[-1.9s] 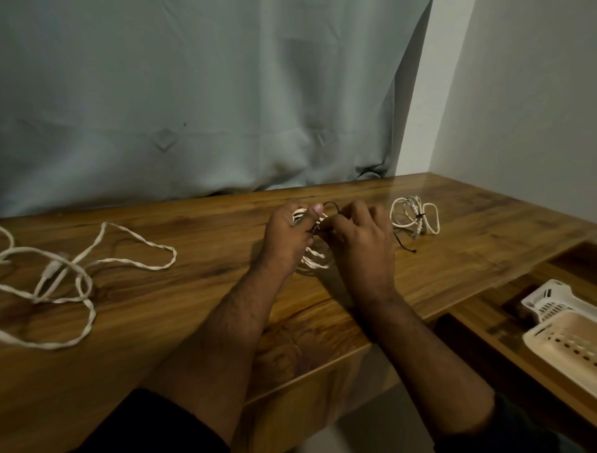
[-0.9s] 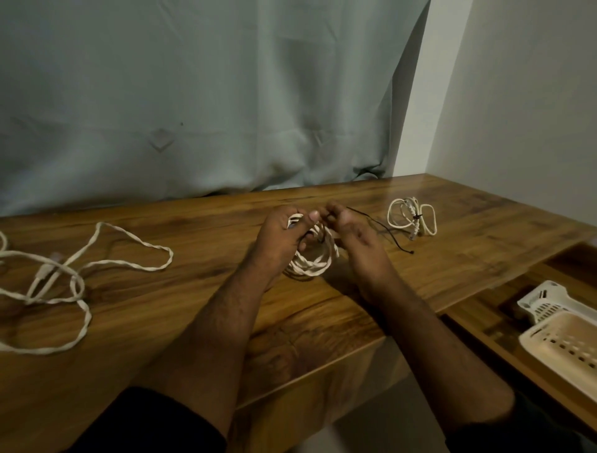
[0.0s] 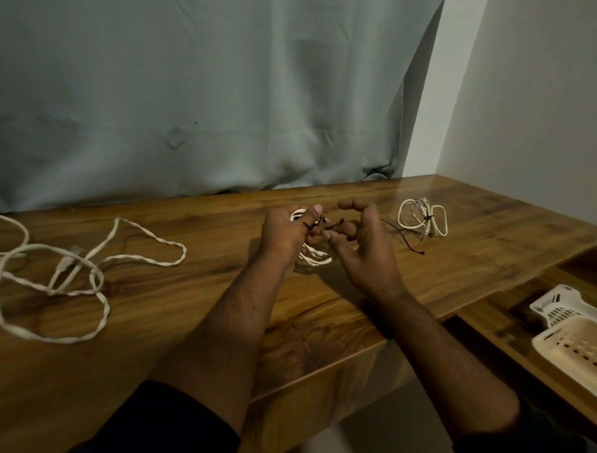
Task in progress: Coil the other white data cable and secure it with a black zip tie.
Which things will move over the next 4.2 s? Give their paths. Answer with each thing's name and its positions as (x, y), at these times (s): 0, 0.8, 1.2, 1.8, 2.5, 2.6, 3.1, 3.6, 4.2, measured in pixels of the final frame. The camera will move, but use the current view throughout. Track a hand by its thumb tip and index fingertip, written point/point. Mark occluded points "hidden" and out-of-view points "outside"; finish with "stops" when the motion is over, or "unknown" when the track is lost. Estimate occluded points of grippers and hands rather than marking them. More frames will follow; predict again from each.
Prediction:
coiled white twisted cable: (310, 242) (322, 244) (324, 246) (325, 247) (329, 250) (327, 249) (322, 244) (315, 272) (314, 279)
black zip tie: (321, 224) (336, 222) (335, 229) (340, 236) (344, 231) (343, 230) (330, 226) (312, 248) (310, 256)
left hand: (319, 208)/(320, 219) (331, 212)/(334, 219) (338, 216)/(338, 221) (346, 222)/(344, 224) (346, 219)/(339, 231) (348, 218)/(340, 231) (331, 208)/(331, 222) (318, 243)/(329, 243) (310, 250)/(321, 255)
right hand: (325, 234)/(337, 209) (331, 231)/(355, 198) (326, 235)/(323, 235) (326, 242)/(326, 233) (356, 221)/(354, 208) (354, 220)/(362, 197) (333, 229)/(336, 223) (318, 244)/(316, 234) (314, 255)/(312, 249)

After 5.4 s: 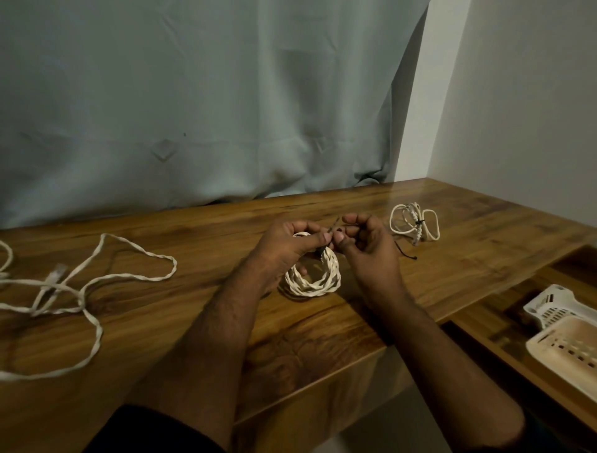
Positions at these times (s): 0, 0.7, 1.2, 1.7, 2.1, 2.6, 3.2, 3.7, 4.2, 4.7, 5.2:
coiled white twisted cable: (312, 267) (312, 275) (308, 276) stops
black zip tie: (329, 236) (323, 245) (318, 246) (316, 248) stops
left hand: (330, 235)/(328, 235) (331, 235)/(337, 244) (323, 239)/(327, 247) stops
right hand: (336, 235)/(345, 220) (336, 235)/(345, 221) (333, 237)/(347, 226) (332, 239)/(345, 228) (329, 238)/(340, 227) (333, 236)/(358, 222) (329, 237)/(356, 222) (329, 236)/(356, 222) (328, 237)/(354, 223) (328, 237)/(353, 223) (325, 237)/(346, 223)

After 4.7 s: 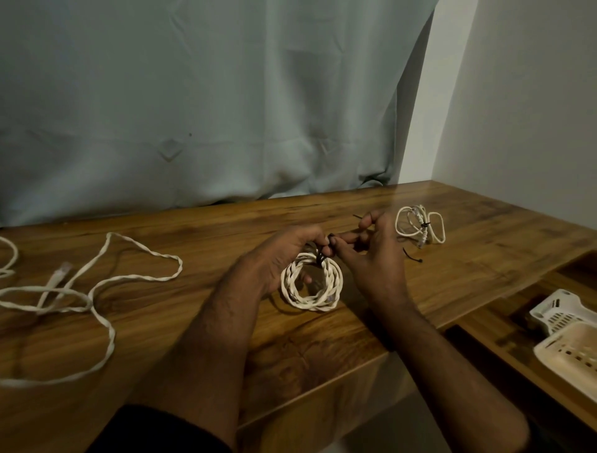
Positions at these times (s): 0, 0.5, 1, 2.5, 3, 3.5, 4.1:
coiled white twisted cable: (312, 281) (313, 280) (313, 283) (346, 285) (331, 283) (335, 286) (321, 270)
black zip tie: (320, 254) (322, 253) (325, 257) (361, 246) (343, 250) (346, 256) (334, 241)
left hand: (327, 241)/(332, 250) (329, 238)/(333, 251) (335, 244)/(334, 254) (352, 263)/(357, 266) (338, 261)/(342, 265) (340, 278)/(349, 270) (331, 241)/(338, 244)
right hand: (335, 239)/(360, 225) (332, 239)/(353, 224) (334, 241)/(331, 239) (387, 219)/(380, 225) (342, 234)/(339, 248) (348, 233)/(348, 248) (338, 239)/(341, 243)

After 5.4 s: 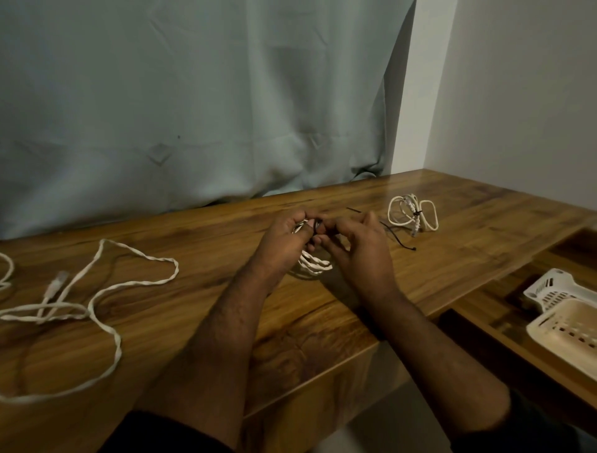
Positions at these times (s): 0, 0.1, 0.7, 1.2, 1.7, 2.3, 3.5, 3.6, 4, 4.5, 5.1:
coiled white twisted cable: (312, 252) (311, 252) (316, 258) (317, 252) (314, 248) (315, 253) (316, 252) (311, 253) (308, 259) (318, 266) (313, 273)
black zip tie: (315, 226) (316, 227) (325, 237) (326, 229) (320, 226) (320, 227) (326, 228) (313, 233) (319, 238) (333, 240) (333, 245)
left hand: (312, 222)/(328, 218) (313, 222)/(328, 220) (323, 231)/(334, 228) (322, 225)/(331, 221) (318, 223)/(325, 217) (317, 224)/(328, 224) (326, 230)/(323, 224) (322, 231)/(317, 225) (316, 225)/(323, 226) (331, 250)/(322, 229) (330, 256)/(335, 243)
right hand: (318, 237)/(322, 229) (319, 239)/(323, 229) (316, 242)/(324, 229) (321, 243)/(329, 225) (339, 227)/(329, 221) (320, 247)/(321, 235) (337, 228)/(336, 228) (344, 219)/(340, 226) (319, 243)/(316, 228) (342, 224)/(336, 213) (341, 226)/(335, 225)

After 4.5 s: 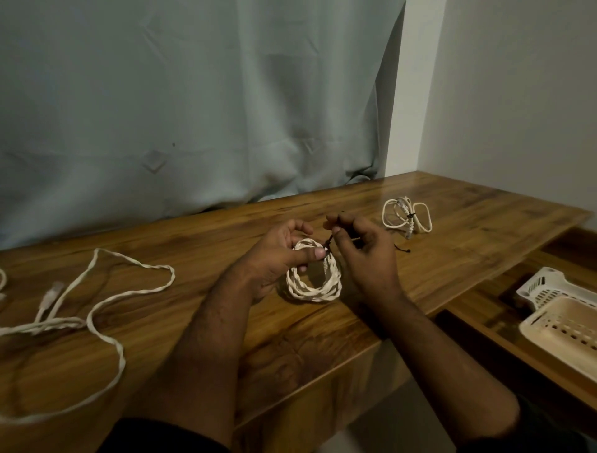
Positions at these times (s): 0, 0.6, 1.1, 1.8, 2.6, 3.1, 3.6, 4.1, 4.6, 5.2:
coiled white twisted cable: (313, 271) (309, 277) (320, 291) (310, 291) (310, 292) (309, 280) stops
black zip tie: (328, 245) (328, 250) (339, 266) (327, 269) (325, 265) (320, 256) stops
left hand: (326, 254)/(317, 233) (325, 260)/(330, 247) (335, 289)/(339, 272) (325, 286)/(325, 269) (324, 286)/(323, 265) (322, 273)/(317, 255) stops
right hand: (337, 229)/(330, 218) (336, 231)/(330, 230) (349, 239)/(342, 237) (336, 258)/(338, 260) (337, 267)/(334, 262) (335, 264)/(329, 256) (336, 268)/(330, 262) (337, 270)/(334, 258) (338, 266)/(329, 242) (335, 265)/(327, 247)

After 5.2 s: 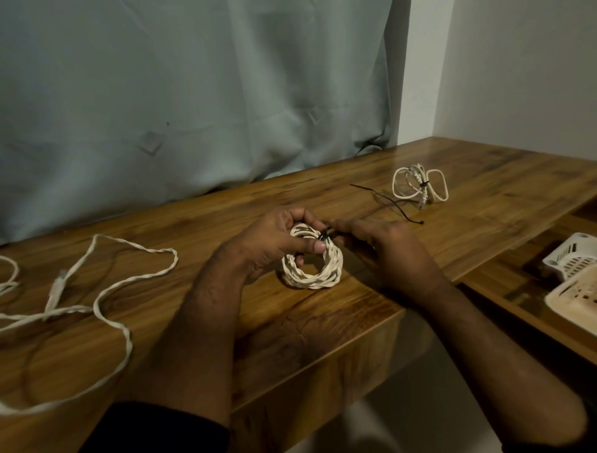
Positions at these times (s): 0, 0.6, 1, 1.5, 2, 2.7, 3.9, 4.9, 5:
coiled white twisted cable: (312, 257) (311, 256) (313, 259) (316, 260) (315, 274) (309, 259) (316, 238) (363, 218) (365, 217)
black zip tie: (326, 234) (324, 236) (326, 238) (334, 236) (326, 248) (317, 234) (312, 216) (367, 201) (369, 200)
left hand: (327, 250)/(323, 232) (324, 250)/(323, 229) (328, 252)/(329, 231) (331, 246)/(333, 231) (321, 245)/(323, 249) (309, 207)/(314, 220) (282, 210)/(292, 214) (357, 245)/(348, 211) (358, 245)/(349, 210)
right hand: (340, 241)/(330, 222) (344, 240)/(331, 229) (341, 244)/(338, 234) (342, 242)/(335, 229) (339, 249)/(330, 237) (328, 248)/(322, 221) (330, 255)/(323, 233) (370, 229)/(369, 215) (372, 228)/(371, 213)

